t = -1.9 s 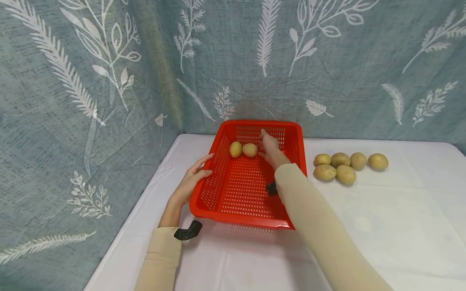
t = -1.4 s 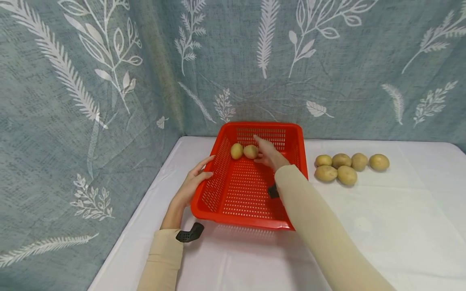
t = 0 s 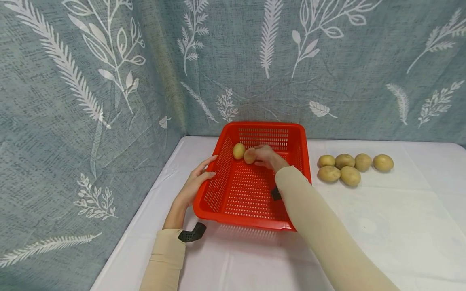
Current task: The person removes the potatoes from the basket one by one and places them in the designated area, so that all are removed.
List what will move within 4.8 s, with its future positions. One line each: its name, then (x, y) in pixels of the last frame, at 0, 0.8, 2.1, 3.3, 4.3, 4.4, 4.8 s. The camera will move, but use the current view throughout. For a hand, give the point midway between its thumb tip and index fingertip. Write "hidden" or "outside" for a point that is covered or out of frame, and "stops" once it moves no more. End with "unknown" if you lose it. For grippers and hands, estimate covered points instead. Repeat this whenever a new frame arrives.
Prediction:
yellow-brown potato: (250, 156) (249, 158) (251, 155) (251, 128) (282, 117) (285, 116) (291, 110)
right hand: (241, 149) (238, 151) (241, 148) (245, 121) (275, 110) (278, 109) (283, 103)

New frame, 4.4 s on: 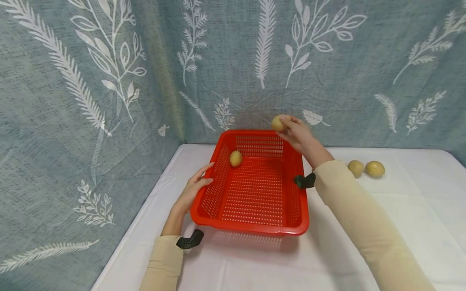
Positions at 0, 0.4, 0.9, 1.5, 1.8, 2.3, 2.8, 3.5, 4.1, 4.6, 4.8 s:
yellow-brown potato: (280, 124) (286, 118) (308, 118) (338, 126) (353, 134) (367, 155) (368, 175) (364, 184) stops
right hand: (273, 117) (278, 111) (300, 111) (326, 118) (337, 126) (352, 148) (356, 167) (350, 176) stops

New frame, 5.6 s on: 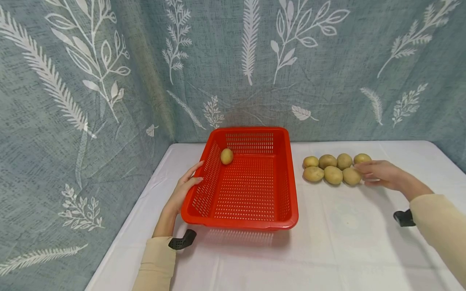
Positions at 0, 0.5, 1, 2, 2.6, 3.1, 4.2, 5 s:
right hand: (345, 166) (350, 148) (335, 133) (287, 115) (259, 115) (243, 121) (232, 135) (230, 139)

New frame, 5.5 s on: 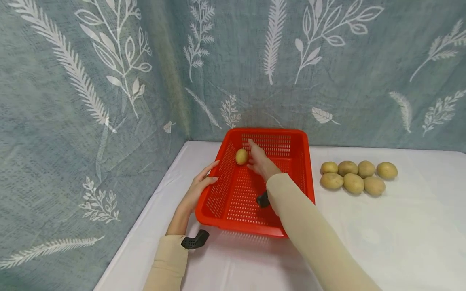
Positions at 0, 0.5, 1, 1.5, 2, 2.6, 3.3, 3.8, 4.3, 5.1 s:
yellow potato: (242, 157) (242, 157) (242, 157) (241, 161) (241, 164) (241, 164) (243, 158) (247, 154) (249, 152) (261, 142)
right hand: (240, 143) (235, 146) (235, 148) (232, 155) (230, 160) (232, 162) (233, 155) (238, 148) (238, 146) (250, 137)

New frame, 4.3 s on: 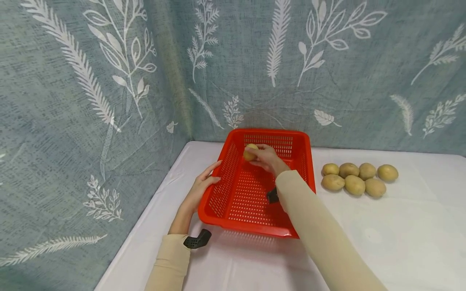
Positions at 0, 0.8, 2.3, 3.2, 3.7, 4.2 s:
yellow potato: (251, 153) (263, 143) (310, 127) (346, 138) (367, 149) (388, 163)
right hand: (240, 147) (252, 138) (296, 121) (331, 131) (347, 143) (368, 157)

